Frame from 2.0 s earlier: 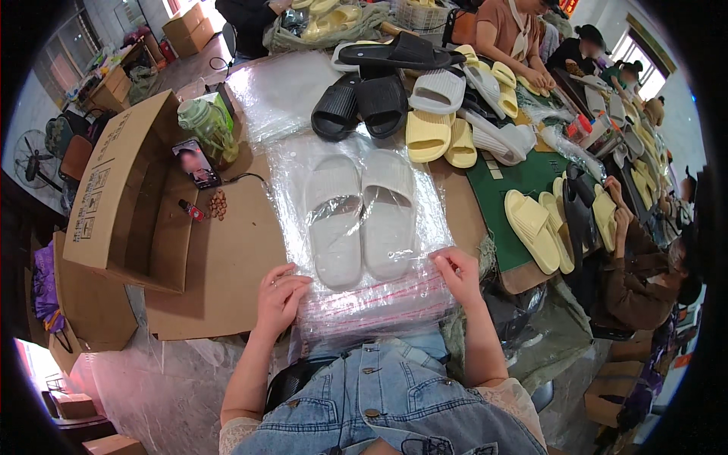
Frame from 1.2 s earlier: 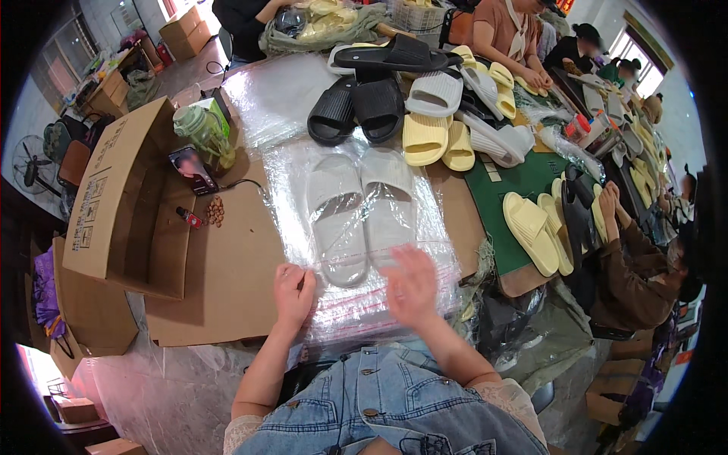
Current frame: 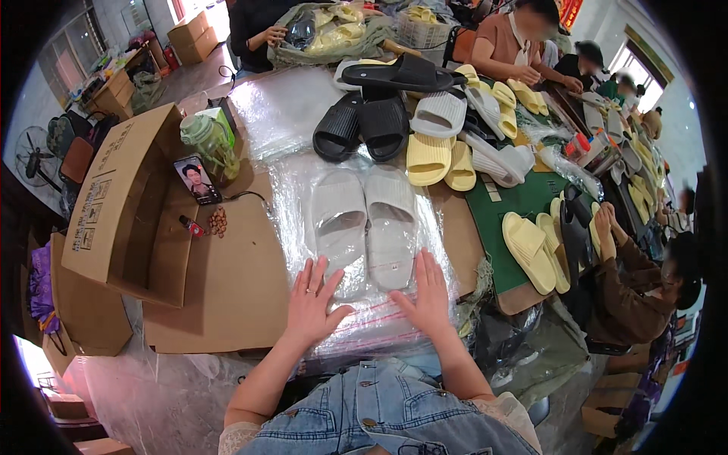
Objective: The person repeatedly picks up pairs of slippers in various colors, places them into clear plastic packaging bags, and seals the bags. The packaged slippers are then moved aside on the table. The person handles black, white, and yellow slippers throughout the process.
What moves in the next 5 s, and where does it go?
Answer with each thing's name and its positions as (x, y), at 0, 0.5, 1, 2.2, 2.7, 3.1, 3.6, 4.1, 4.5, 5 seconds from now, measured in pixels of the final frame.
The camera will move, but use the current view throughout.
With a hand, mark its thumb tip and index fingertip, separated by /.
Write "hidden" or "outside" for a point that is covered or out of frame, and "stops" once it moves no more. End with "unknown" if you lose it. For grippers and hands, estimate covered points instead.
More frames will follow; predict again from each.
pair of light gray slippers in a clear bag: (364, 230) (366, 230) (365, 229) (389, 248) (403, 262) (507, 364) (515, 339) (531, 345) hidden hidden
pair of yellow slippers: (538, 251) (538, 251) (538, 251) (538, 251) (538, 251) (538, 251) (538, 251) (538, 251) (536, 249) (511, 231)
right hand: (393, 294)/(422, 255) (341, 309)/(354, 267) (385, 264)/(403, 241) (395, 247)/(406, 249) (404, 263)/(411, 260) (524, 368)/(526, 362) (524, 340)/(525, 341) (561, 341)/(566, 339) (542, 252)/(549, 242) (518, 225)/(525, 220)

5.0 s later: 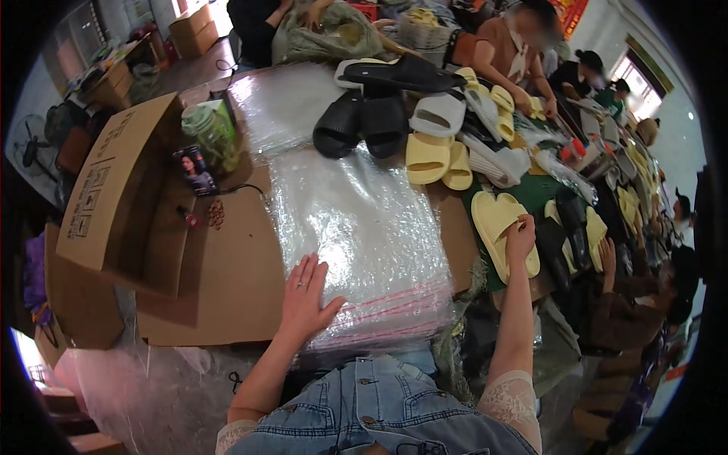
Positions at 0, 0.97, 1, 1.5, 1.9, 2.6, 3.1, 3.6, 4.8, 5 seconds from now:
pair of yellow slippers: (505, 232) (374, 245) (373, 244) (374, 245) (376, 246) (374, 246) (374, 243) (375, 243) (388, 240) (413, 266)
left hand: (340, 300)/(323, 265) (216, 241)/(212, 235) (209, 237)/(204, 229) (212, 227)/(208, 226) (256, 252)/(259, 243) outside (361, 283)/(346, 241) (345, 277)/(316, 234) (340, 280)/(327, 246) (358, 316)/(358, 275)
right hand: (512, 226)/(519, 221) (374, 241)/(382, 232) (373, 241)/(382, 231) (374, 242)/(383, 232) (376, 242)/(384, 233) (376, 243)/(385, 232) (374, 242)/(390, 236) (372, 241)/(388, 238) (397, 240)/(405, 241) (422, 265)/(425, 255)

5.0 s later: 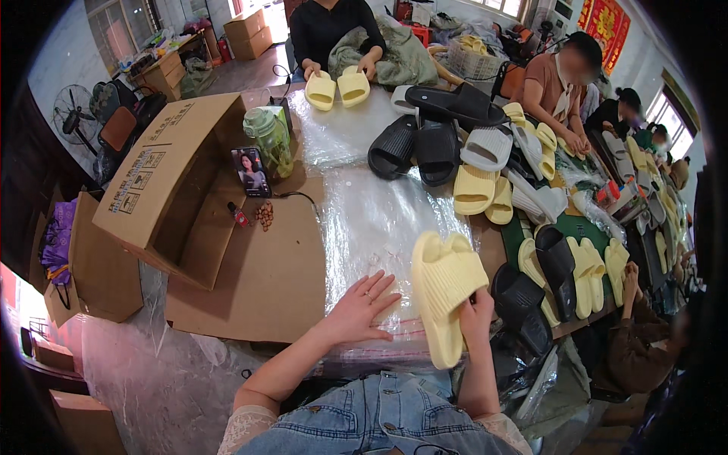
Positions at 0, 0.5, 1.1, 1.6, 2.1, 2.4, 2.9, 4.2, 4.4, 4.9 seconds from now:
pair of yellow slippers: (449, 291) (466, 327) (460, 343) (444, 330) (398, 281) (390, 271) (401, 251) stops
clear plastic bag: (392, 259) (392, 259) (397, 270) (404, 271) (401, 269) (403, 266) (412, 264) (402, 267) stops
left hand: (390, 332)/(396, 293) (401, 318)/(404, 292) (383, 287)/(382, 283) (406, 298)/(406, 292) (408, 317)/(415, 307) (394, 304)/(402, 298) (414, 332)/(418, 333) (340, 335)/(350, 314) (330, 339)/(344, 321) (330, 335)/(340, 326)
right hand: (458, 291)/(461, 282) (469, 325)/(471, 307) (466, 344)/(466, 326) (437, 330)/(450, 326) (397, 291)/(404, 284) (382, 274)/(396, 281) (393, 248)/(402, 255) (471, 303)/(469, 288) (459, 320)/(456, 301) (454, 332)/(445, 319)

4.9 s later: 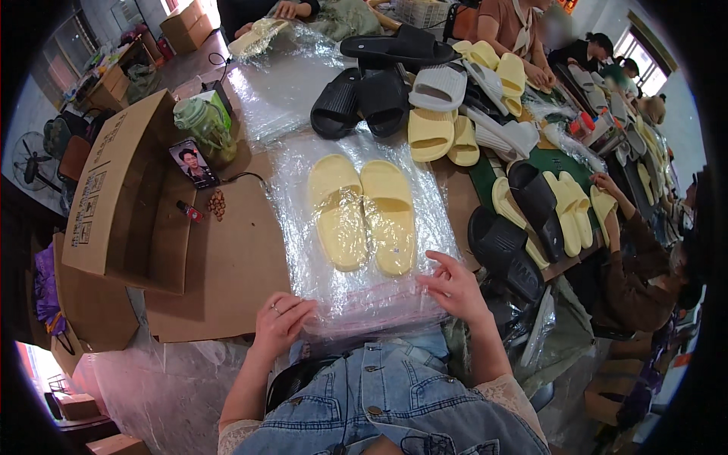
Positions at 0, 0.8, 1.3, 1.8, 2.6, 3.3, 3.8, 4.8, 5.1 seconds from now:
pair of yellow slippers: (363, 214) (363, 214) (363, 214) (363, 214) (366, 204) (356, 192) (372, 202) (552, 314) (548, 297)
clear plastic bag: (363, 231) (364, 233) (364, 232) (365, 213) (364, 206) (356, 194) (371, 205) (551, 318) (549, 305)
left hand: (305, 315)/(312, 304) (301, 310)/(305, 303) (308, 309)/(308, 305) (310, 270)/(307, 283) (314, 273)/(310, 286) (317, 275)/(309, 280) (351, 302)/(327, 250) (336, 297)/(327, 263) (334, 295)/(326, 264)
right hand: (435, 290)/(422, 277) (444, 300)/(435, 290) (443, 276)/(441, 277) (435, 233)/(441, 239) (372, 242)/(393, 219) (353, 185)/(367, 191) (380, 202)/(390, 208) (555, 311)/(558, 314) (534, 280)/(539, 282)

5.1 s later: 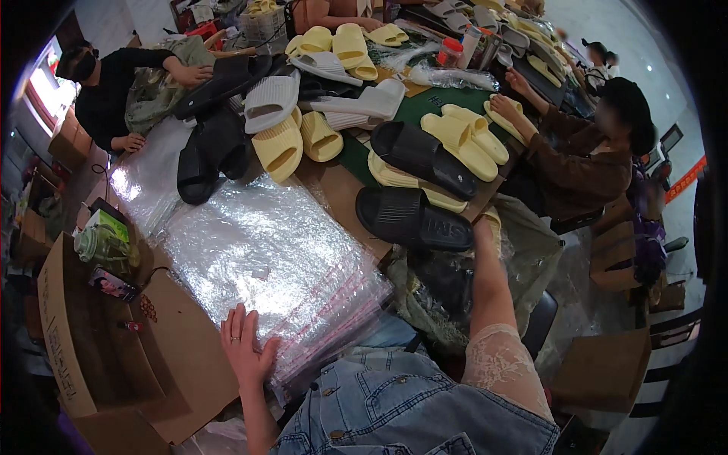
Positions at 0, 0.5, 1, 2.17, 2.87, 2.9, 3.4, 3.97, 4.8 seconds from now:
pair of yellow slippers: (489, 227) (478, 242) stops
clear plastic bag: (493, 235) (477, 258) stops
pair of black slippers: (419, 189) (419, 189) (405, 185) (319, 251) (364, 281) (363, 282) (388, 313) (368, 304) (293, 282)
left hand: (276, 338)/(254, 315) (279, 340)/(255, 316) (284, 335)/(260, 313) (282, 332)/(260, 312) (285, 313)/(272, 297) (287, 312)/(271, 295) (306, 307)/(295, 291) (290, 296)/(287, 292) (291, 313)/(288, 305)
right hand: (471, 216)/(478, 214) (475, 198)/(485, 184) (426, 193)/(428, 175) (335, 237)/(334, 224) (387, 277)/(377, 255) (387, 277)/(376, 255) (406, 304)/(389, 284) (391, 294)/(386, 281) (303, 271)/(310, 263)

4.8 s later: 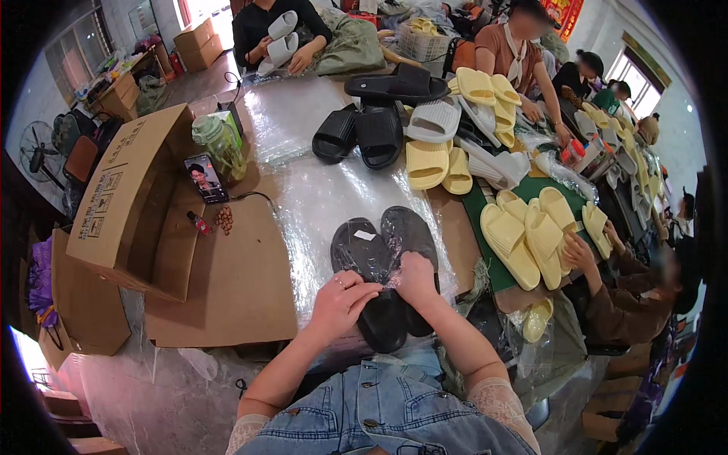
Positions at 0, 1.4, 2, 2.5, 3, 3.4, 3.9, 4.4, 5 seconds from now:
pair of black slippers: (386, 273) (362, 247) (371, 246) (364, 247) (370, 247) (371, 243) (374, 249) (351, 247) (378, 234)
left hand: (373, 296)/(377, 288) (353, 300)/(356, 303) (366, 367)/(398, 360) (414, 416)/(483, 440) (293, 304)/(312, 300) (179, 251)/(198, 244) (361, 311)/(346, 270) (353, 308)/(334, 271) (353, 316)/(330, 273)
right hand: (392, 270)/(401, 267) (360, 239)/(376, 237) (368, 233)/(385, 229) (363, 234)/(380, 232) (366, 235)/(384, 231) (366, 235)/(385, 231) (373, 244)/(387, 237) (350, 241)/(362, 232) (373, 222)/(387, 216)

